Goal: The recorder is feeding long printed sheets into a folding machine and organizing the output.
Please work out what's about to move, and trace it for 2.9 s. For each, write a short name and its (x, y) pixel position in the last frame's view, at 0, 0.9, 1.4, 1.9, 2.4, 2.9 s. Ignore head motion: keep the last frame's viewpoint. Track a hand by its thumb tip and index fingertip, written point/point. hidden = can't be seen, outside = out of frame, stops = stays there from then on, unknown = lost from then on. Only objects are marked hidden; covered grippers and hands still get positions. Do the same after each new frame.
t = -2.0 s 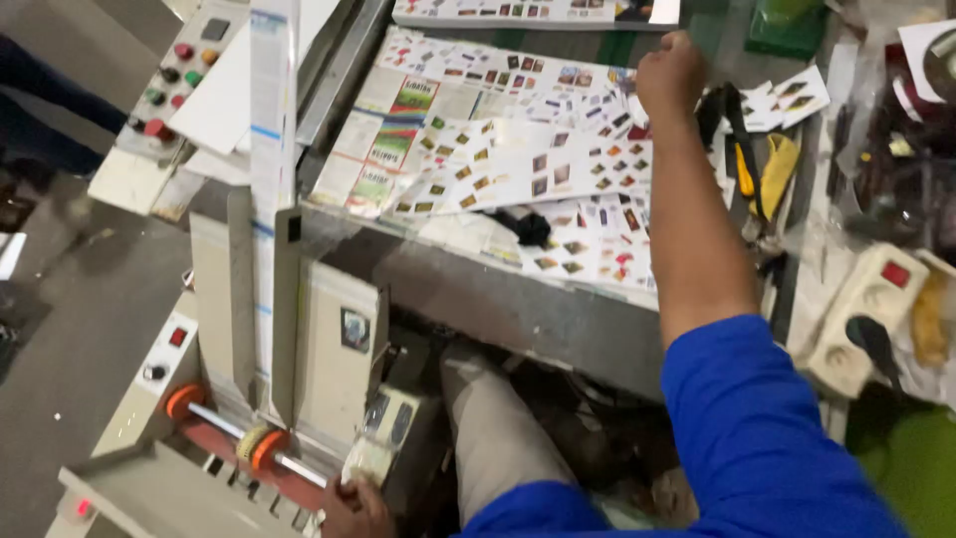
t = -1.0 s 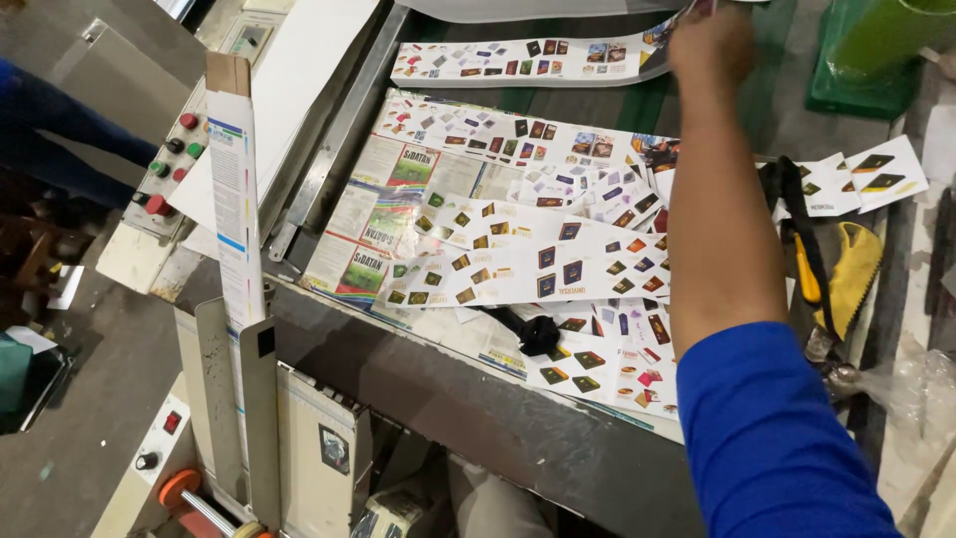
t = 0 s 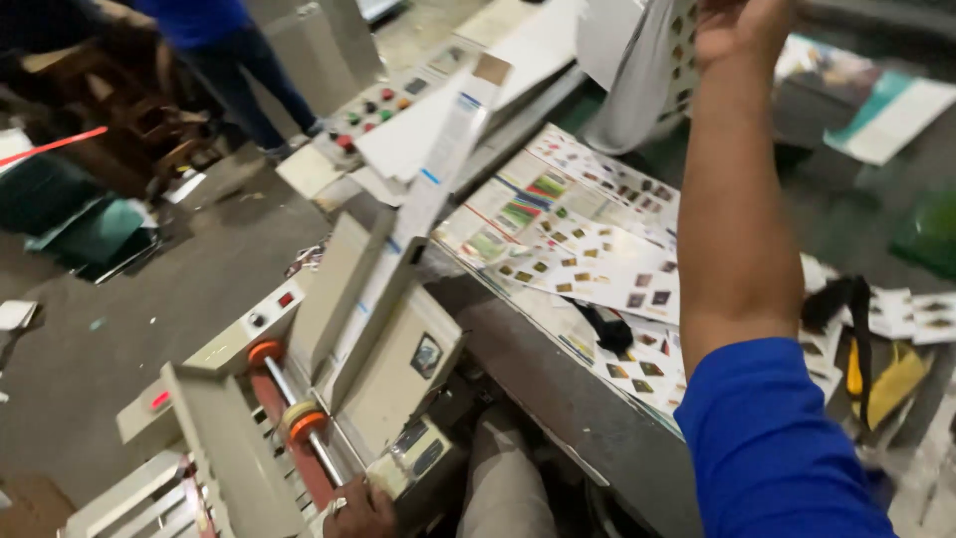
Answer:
stack of long printed paper strips: (657, 67) (599, 166) (477, 341) (343, 533) outside outside
left hand: (374, 490)/(364, 478) (377, 508)/(359, 495) outside outside outside outside
right hand: outside outside/(904, 185) unknown

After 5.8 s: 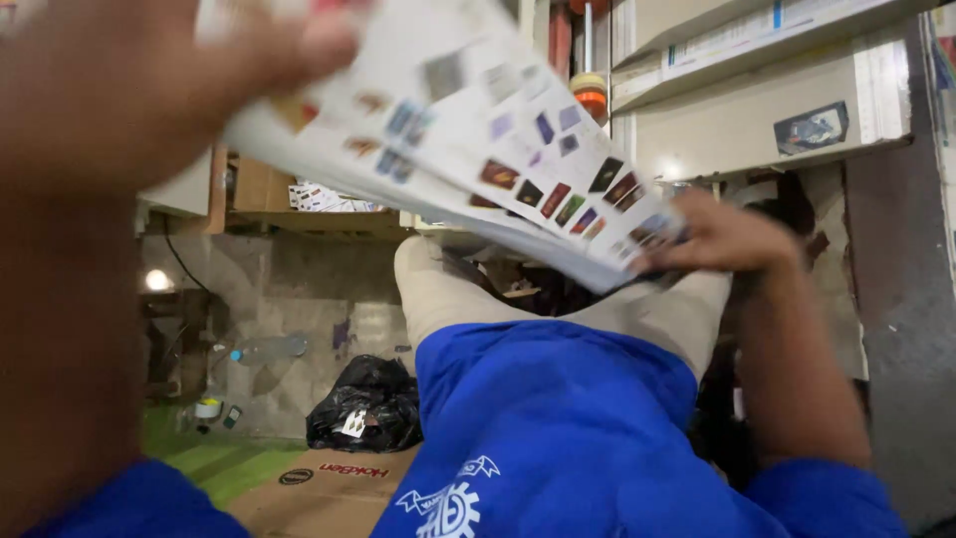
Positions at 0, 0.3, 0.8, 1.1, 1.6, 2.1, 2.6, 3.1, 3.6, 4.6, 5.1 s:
stack of long printed paper strips: (508, 157) (539, 177) (559, 185) (559, 189) (561, 186) (563, 202) (567, 190) (563, 189) (572, 194) (568, 210) (569, 185)
left hand: (332, 39)/(322, 34) (377, 186)/(382, 188) (398, 206)/(401, 183) (410, 200)/(400, 160) (411, 201)/(394, 179) (383, 225)/(391, 187) (386, 193)/(389, 176) (413, 183)/(402, 188) (351, 224)/(350, 217) (432, 213)/(412, 183) (419, 202)/(409, 184)
right hand: (653, 267)/(649, 263) (710, 201)/(683, 185) (735, 215)/(754, 183) (688, 231)/(725, 196) (704, 217)/(737, 197) (741, 239)/(742, 207) (752, 205)/(761, 182) (735, 182)/(732, 189) (819, 217)/(813, 207) (696, 237)/(724, 202) (714, 222)/(743, 200)

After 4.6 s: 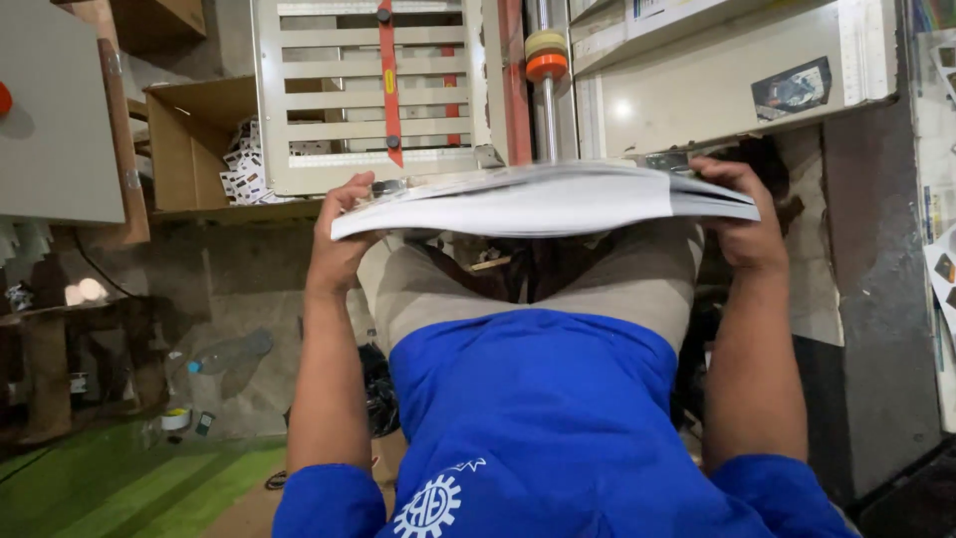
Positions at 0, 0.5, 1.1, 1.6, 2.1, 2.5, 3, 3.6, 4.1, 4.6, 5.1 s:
stack of long printed paper strips: (545, 205) (543, 176) (539, 187) (527, 225) (513, 221) (512, 222) (504, 220) (523, 223) (522, 221) (533, 218) (588, 199)
left hand: (397, 226)/(370, 195) (381, 215)/(366, 195) (375, 219)/(362, 195) (365, 232)/(359, 229) (324, 233)/(339, 245) (330, 243)/(347, 260) (326, 241)/(352, 252) (359, 246)/(378, 266) (356, 244)/(380, 263) (362, 240)/(385, 254) (447, 194)/(445, 157)
right hand: (681, 218)/(707, 177) (696, 197)/(724, 171) (704, 196)/(727, 171) (709, 218)/(732, 196) (658, 232)/(657, 259) (671, 223)/(660, 238) (650, 225)/(645, 241) (691, 212)/(652, 234) (644, 220)/(642, 238) (632, 220)/(626, 236) (648, 227)/(686, 206)

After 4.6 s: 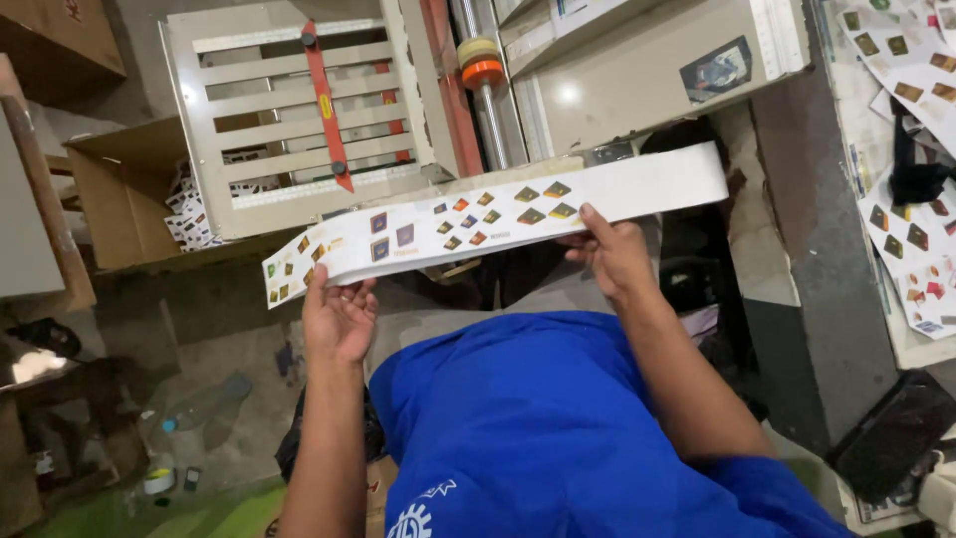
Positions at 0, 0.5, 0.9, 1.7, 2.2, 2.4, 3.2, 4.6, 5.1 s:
stack of long printed paper strips: (485, 218) (535, 191) (500, 177) (470, 179) (476, 202) (462, 215) (474, 224) stops
left hand: (316, 268)/(342, 278) (394, 208)/(386, 171) (385, 212)/(369, 188) (363, 209)/(341, 195) (354, 238)/(341, 233) (356, 250)/(351, 244) (353, 266)/(346, 267) stops
right hand: (582, 205)/(579, 221) (598, 209)/(631, 183) (605, 221)/(607, 236) (580, 160)/(597, 138) (583, 180)/(577, 151) (595, 178)/(607, 190) (558, 206)/(559, 223) (550, 182)/(540, 155) (556, 192)/(552, 162)

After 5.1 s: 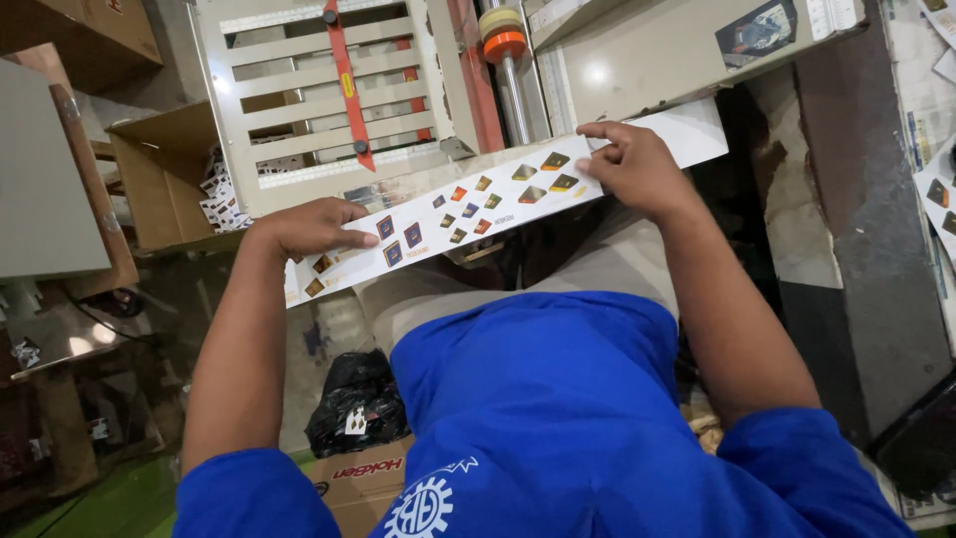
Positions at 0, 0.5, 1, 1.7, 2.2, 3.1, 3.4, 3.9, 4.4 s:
stack of long printed paper strips: (496, 202) (498, 201) (499, 202) (497, 201) (495, 207) (502, 211) (637, 156) outside outside
left hand: (373, 244)/(367, 245) (372, 245)/(367, 244) (374, 245)/(367, 244) (371, 245)/(365, 245) (370, 247)/(366, 245) (373, 273)/(366, 274) (451, 233)/(451, 226) outside outside
right hand: (584, 168)/(580, 136) (599, 173)/(594, 128) (587, 174)/(602, 129) (574, 176)/(584, 162) (589, 212)/(531, 139) (588, 198)/(600, 187) (755, 159)/(771, 164) outside outside

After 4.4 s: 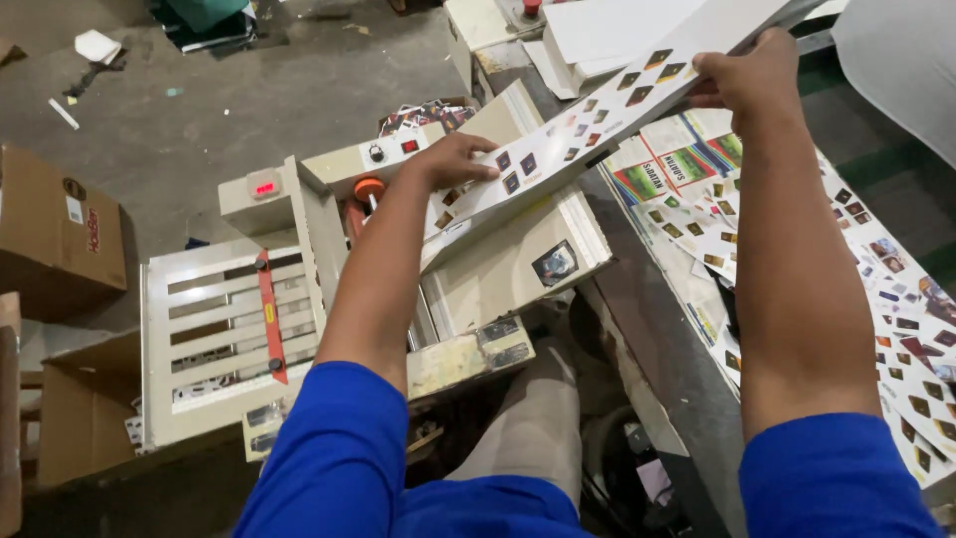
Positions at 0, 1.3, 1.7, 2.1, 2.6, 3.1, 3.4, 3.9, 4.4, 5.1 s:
stack of long printed paper strips: (612, 114) (532, 174) (511, 184) (522, 209) stops
small black cloth: (730, 309) (730, 309) (730, 309) (730, 309) (730, 309) (782, 364) (483, 505) (416, 473) (400, 478) (407, 481)
left hand: (494, 178)/(499, 152) outside/(253, 535) outside outside (300, 524)/(292, 512) (325, 537)/(317, 521) outside/(402, 496) (394, 456)/(401, 446) (386, 464)/(393, 459) (388, 522)/(388, 504)
right hand: (700, 56)/(721, 52) (672, 106)/(662, 89) (668, 85)/(660, 94) unknown

